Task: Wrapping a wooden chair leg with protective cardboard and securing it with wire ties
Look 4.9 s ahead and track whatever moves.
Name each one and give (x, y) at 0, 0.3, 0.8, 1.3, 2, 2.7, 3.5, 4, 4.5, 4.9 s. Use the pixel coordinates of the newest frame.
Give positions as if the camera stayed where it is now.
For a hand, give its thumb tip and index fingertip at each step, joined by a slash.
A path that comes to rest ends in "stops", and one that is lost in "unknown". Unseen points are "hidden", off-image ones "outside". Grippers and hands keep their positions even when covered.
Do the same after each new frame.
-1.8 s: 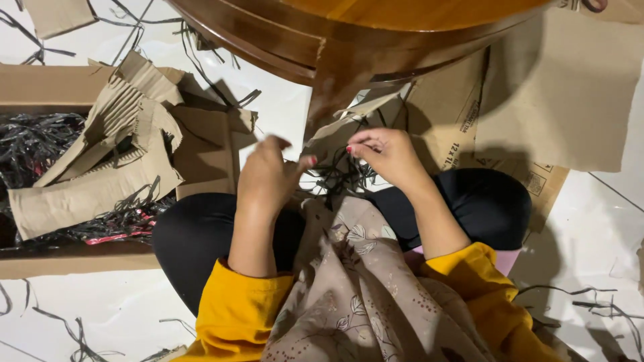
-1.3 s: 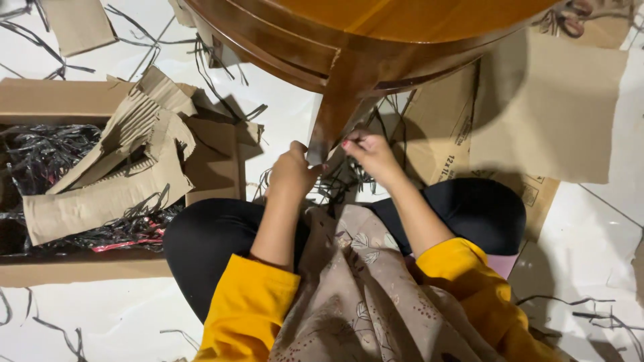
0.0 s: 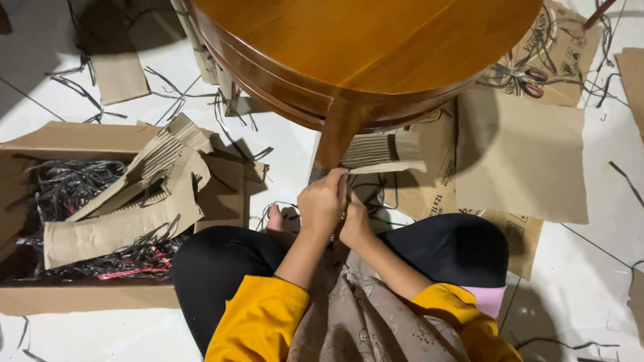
corrugated cardboard strip: (377, 153) (363, 177) (335, 165) (336, 151) (334, 146) (329, 151) (328, 152) (324, 171) stops
black plastic tie: hidden hidden hidden (363, 165) (336, 159) (363, 174) (315, 146) (303, 134) (307, 149) (308, 141)
left hand: (343, 179)/(344, 177) (329, 182)/(328, 179) (320, 176)/(299, 159) (327, 156)/(340, 154) (337, 164)/(336, 154) (340, 155)/(326, 156) (322, 142)/(316, 142) (322, 132)/(315, 115) (320, 139)/(315, 136) (303, 141)/(307, 136)
right hand: (323, 214)/(330, 194) (355, 186)/(360, 190) (350, 170)/(354, 170) (361, 169)/(365, 168) (340, 172)/(330, 170) (394, 184)/(397, 187) (368, 145)/(361, 143) (370, 136)/(376, 135) (353, 184)/(366, 160) (350, 150)/(364, 147)

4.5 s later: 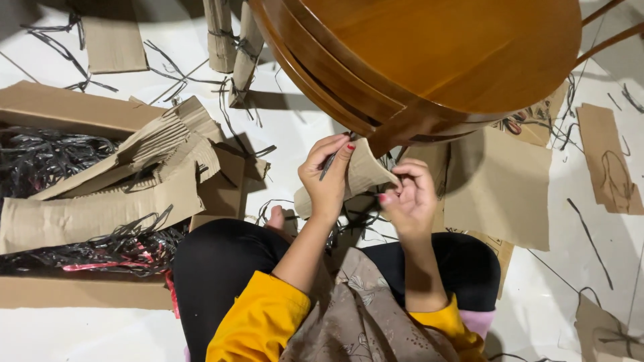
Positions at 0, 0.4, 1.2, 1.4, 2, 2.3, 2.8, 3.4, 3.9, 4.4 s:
corrugated cardboard strip: (358, 173) (362, 172) (358, 152) (350, 156) (374, 147) stops
black plastic tie: (337, 151) (341, 144) (349, 158) (360, 163) (382, 174) (399, 166) (382, 178) (371, 180) (381, 171) (378, 169)
left hand: (353, 144)/(347, 140) (337, 143)/(339, 139) (345, 161)/(349, 160) (367, 179)/(374, 176) (369, 164)/(375, 165) (381, 168)/(392, 173) (384, 166)/(391, 159) (385, 168)/(393, 162) (383, 168)/(392, 163) (376, 169)/(387, 162)
right hand: (380, 191)/(396, 170) (382, 158)/(397, 157) (363, 151)/(355, 147) (361, 156)/(356, 151) (381, 169)/(381, 169) (416, 180)/(415, 173) (379, 191)/(378, 192) (394, 189)/(400, 177) (391, 178)/(390, 178) (406, 207)/(413, 211)

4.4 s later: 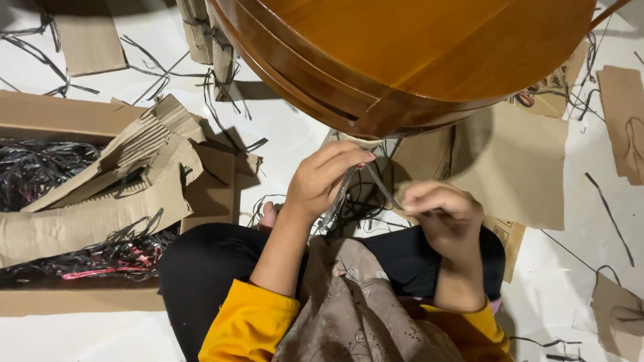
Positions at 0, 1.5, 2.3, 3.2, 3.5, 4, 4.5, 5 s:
black plastic tie: (364, 164) (357, 151) (346, 153) (352, 158) (350, 155) (353, 163) (366, 163) (362, 162)
left hand: (360, 166)/(374, 157) (358, 164)/(359, 156) (325, 152)/(330, 156) (332, 150)/(326, 149) (328, 160)/(328, 151) (364, 159)/(369, 163) (371, 154)/(372, 157) (365, 157)/(372, 158)
right hand: (398, 203)/(405, 208) (380, 156)/(366, 160) (378, 169)/(371, 164) (385, 158)/(387, 166) (374, 158)/(373, 164) (374, 159)/(371, 166) (387, 186)/(386, 194) (372, 168)/(374, 163)

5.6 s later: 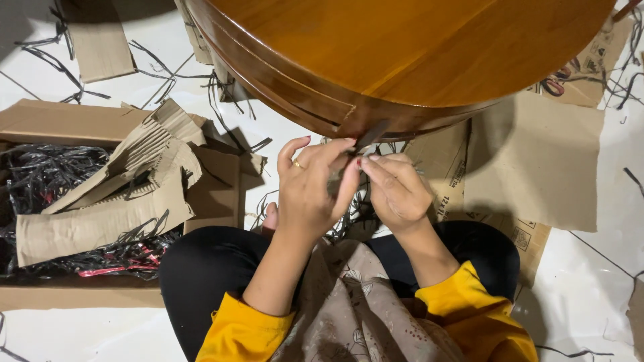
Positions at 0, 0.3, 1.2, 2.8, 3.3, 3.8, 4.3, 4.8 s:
black plastic tie: hidden hidden hidden hidden hidden (357, 199) (403, 206) (363, 212)
left hand: (358, 160)/(350, 147) (349, 165)/(352, 153) (356, 171)/(327, 144) (384, 274)/(387, 258) unknown
right hand: (365, 161)/(358, 166) (367, 160)/(360, 167) (364, 163)/(360, 166) (388, 180)/(393, 187) (360, 200)/(357, 209) (347, 190)/(355, 191) (404, 198)/(398, 201) (375, 225)/(377, 222)

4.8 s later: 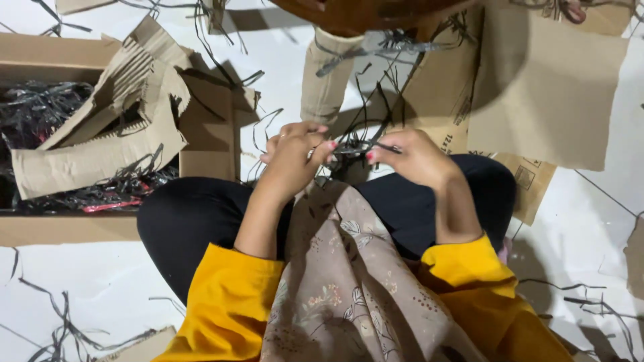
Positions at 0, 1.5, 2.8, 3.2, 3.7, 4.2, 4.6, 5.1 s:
black plastic tie: (357, 146) (317, 132) (336, 134) (340, 128) (326, 120) (324, 125) (324, 123) (333, 128)
left hand: (335, 144)/(331, 159) (265, 92)/(276, 94) (332, 123)/(341, 125) (333, 122)/(338, 123) (324, 123)/(325, 122) (315, 123)/(323, 135) (318, 122)/(325, 137) (325, 115)/(332, 131)
right hand: (370, 159)/(373, 157) (364, 121)/(364, 116) (330, 154)/(333, 154) (349, 123)/(348, 120) (323, 110)/(324, 114) (326, 125)/(325, 122) (325, 124)/(325, 121) (344, 122)/(343, 118)

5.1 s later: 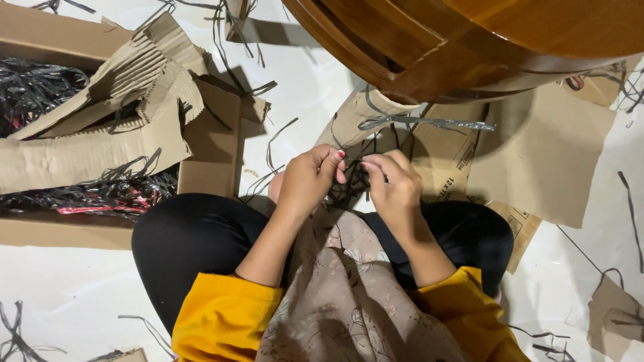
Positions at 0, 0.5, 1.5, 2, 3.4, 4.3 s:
black plastic tie: (350, 164) (341, 163) (341, 140) (343, 146) (354, 154) (354, 148)
left hand: (344, 149)/(347, 165) (339, 148)/(344, 169) (304, 126)/(319, 139) (331, 142)/(340, 155) (354, 152)/(347, 145) (354, 147)/(352, 142)
right hand: (363, 160)/(363, 156) (348, 188)/(349, 194) (363, 154)/(364, 157) (359, 149)/(363, 156) (348, 179)/(349, 183) (352, 157)/(356, 148)

